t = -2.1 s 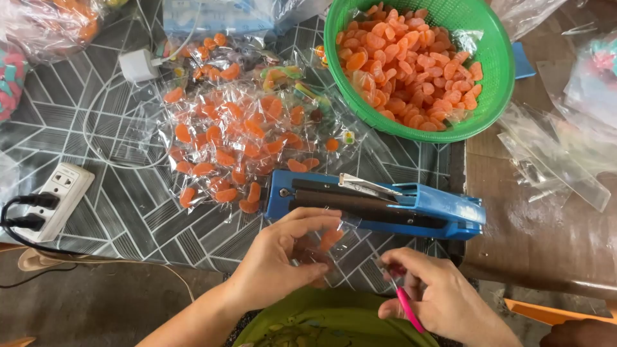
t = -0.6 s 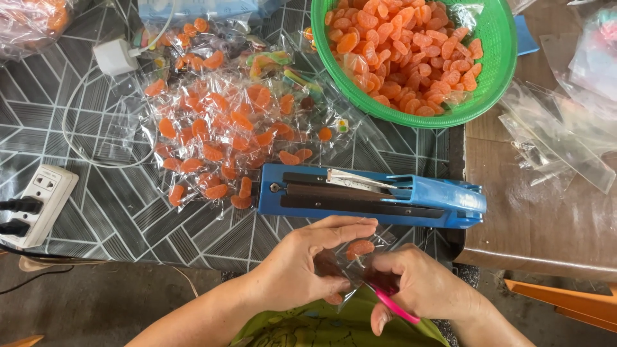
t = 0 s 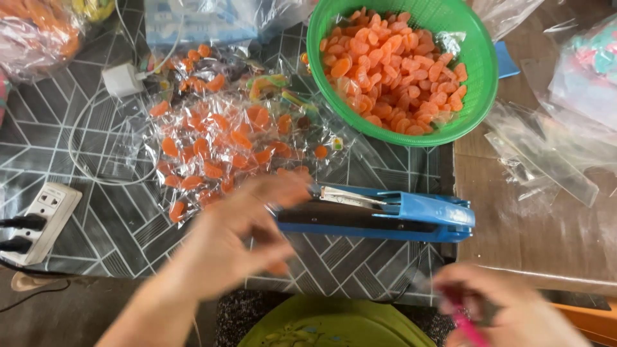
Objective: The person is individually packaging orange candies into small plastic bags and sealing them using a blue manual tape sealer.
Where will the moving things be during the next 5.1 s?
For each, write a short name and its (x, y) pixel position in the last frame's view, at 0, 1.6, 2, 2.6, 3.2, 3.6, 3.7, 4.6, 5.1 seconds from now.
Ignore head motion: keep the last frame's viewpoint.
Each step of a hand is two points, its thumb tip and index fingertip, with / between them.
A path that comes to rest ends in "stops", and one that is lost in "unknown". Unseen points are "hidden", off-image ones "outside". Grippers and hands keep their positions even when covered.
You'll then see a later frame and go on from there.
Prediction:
pink-handled scissors: (457, 314) (568, 208) stops
narrow clear plastic bag: hidden hidden hidden (577, 140) (582, 118) (594, 131) (595, 149) (422, 302) (425, 286)

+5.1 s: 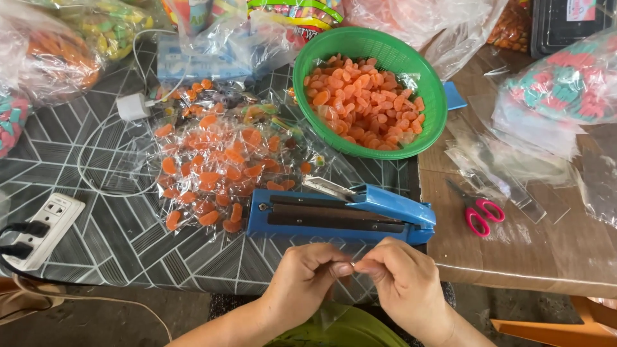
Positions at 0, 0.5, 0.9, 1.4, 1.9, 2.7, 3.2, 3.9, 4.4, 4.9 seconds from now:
narrow clear plastic bag: (353, 267) (363, 262) (356, 267) (344, 285) (358, 278) (324, 260) (332, 261) (349, 281) (365, 289) (344, 273)
orange candy slice: hidden hidden hidden hidden hidden hidden (370, 229) (335, 279) hidden hidden
left hand: (351, 266)/(354, 271) (346, 264)/(345, 267) (347, 267)/(344, 265) (357, 323)/(368, 273) (349, 289)/(351, 290) (329, 271)/(328, 270) (335, 275)/(336, 272) (349, 292)/(354, 284) (351, 297)/(360, 291) (329, 302)/(345, 304)
right hand: (362, 263)/(366, 265) (385, 264)/(388, 248) (367, 263)/(371, 251) (350, 292)/(349, 290) (372, 260)/(372, 259) (363, 123)/(353, 113) (370, 220)/(370, 213) (364, 281)/(358, 240) (378, 276)/(375, 279) (367, 246)/(363, 242)

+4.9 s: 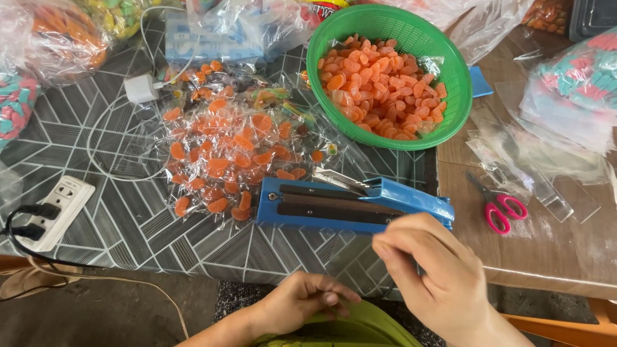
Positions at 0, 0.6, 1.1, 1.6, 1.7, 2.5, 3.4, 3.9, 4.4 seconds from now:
narrow clear plastic bag: (357, 267) (348, 205) (346, 203) (348, 207) (352, 210) (354, 221) stops
orange candy slice: hidden (345, 244) (347, 220) (348, 223) (352, 226) (355, 223) stops
left hand: (339, 294)/(356, 296) (345, 250)/(352, 247) (344, 233)/(351, 238) (340, 230)/(353, 240) (344, 231)/(356, 240) (347, 230)/(360, 239) (354, 234)/(356, 247) (350, 226)/(352, 246) (344, 226)/(351, 247)
right hand: (385, 243)/(381, 238) (334, 265)/(343, 198) (363, 245)/(360, 217) (423, 232)/(400, 211) (418, 171)/(399, 154) (330, 168)/(325, 156) stops

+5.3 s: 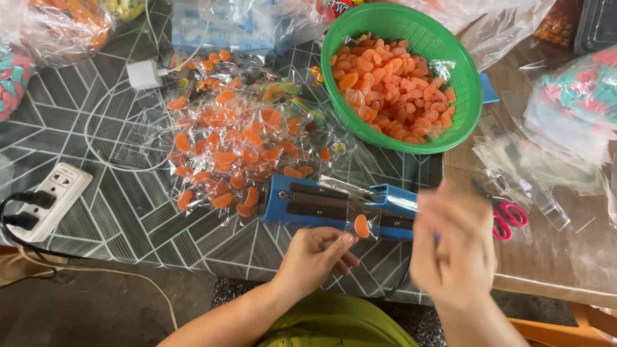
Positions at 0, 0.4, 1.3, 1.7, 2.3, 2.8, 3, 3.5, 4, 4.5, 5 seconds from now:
narrow clear plastic bag: (362, 212) (360, 212) (360, 210) (362, 213) (364, 215) (369, 217) (363, 218) (362, 222) (361, 230) stops
orange candy slice: (362, 227) (361, 227) (361, 227) (362, 227) (363, 226) (369, 223) (365, 229) (360, 238) stops
left hand: (351, 236)/(358, 243) (351, 234)/(359, 241) (350, 234)/(357, 241) (353, 232)/(360, 236) (352, 233)/(363, 236) (360, 227)/(346, 245) (355, 230)/(362, 236) (349, 237)/(356, 249) stops
right hand: (418, 219)/(418, 208) (379, 247)/(371, 211) (374, 248)/(353, 207) (399, 248)/(389, 215) (382, 242)/(364, 235) (379, 223)/(360, 232) (376, 230)/(357, 231) (398, 166)/(387, 156) (358, 164)/(348, 162) (351, 169)/(347, 164) (350, 172)/(346, 163)

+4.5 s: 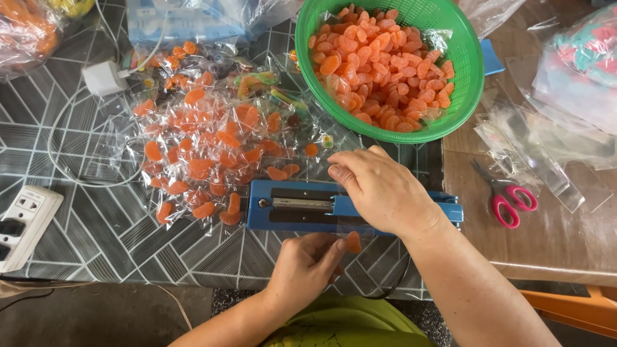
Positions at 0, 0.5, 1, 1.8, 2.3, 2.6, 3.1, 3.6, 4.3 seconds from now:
narrow clear plastic bag: (353, 233) (353, 234) (353, 236) (354, 222) (351, 222) (350, 223) (357, 226) (368, 235) (340, 243)
orange candy slice: (353, 242) (354, 243) (353, 242) (351, 241) (351, 242) (351, 244) (355, 241) (368, 246) (334, 260)
left hand: (343, 242)/(352, 247) (342, 242)/(352, 249) (343, 242)/(349, 251) (337, 241)/(347, 249) (338, 241)/(348, 245) (338, 240)/(346, 250) (345, 240)/(351, 250) (361, 246)/(358, 239) (331, 227)/(337, 216)
right hand: (334, 169)/(332, 161) (334, 171)/(331, 159) (336, 171)/(331, 159) (418, 224)/(416, 213) (366, 238)/(356, 208) (370, 237)/(347, 207) (379, 241)/(358, 238) (381, 238)/(365, 246) (369, 278)/(359, 261)

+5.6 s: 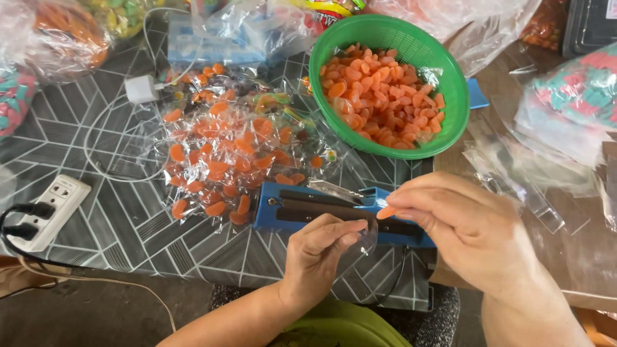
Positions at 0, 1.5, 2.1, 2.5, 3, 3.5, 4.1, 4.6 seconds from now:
narrow clear plastic bag: (364, 237) (355, 249) (350, 271) (351, 268) (341, 265) (341, 232) (347, 234) (351, 242)
orange candy slice: hidden hidden hidden hidden (324, 306) (331, 290) (340, 273) (344, 273)
orange candy slice: (388, 212) (345, 259) (344, 272) (354, 295) (340, 275) (340, 243) (349, 232) (352, 231)
left hand: (352, 237)/(362, 224) (357, 273)/(351, 223) (360, 291)/(363, 281) (352, 298)/(356, 293) (339, 288)/(346, 283) (345, 257)/(351, 257) (345, 243)/(356, 246) (349, 240)/(353, 272)
right hand: (403, 210)/(390, 200) (375, 253)/(372, 258) (362, 269)/(364, 273) (359, 253)/(362, 254) (353, 245)/(357, 233) (327, 273)/(336, 211) (381, 169)/(364, 162) (336, 175)/(331, 165)

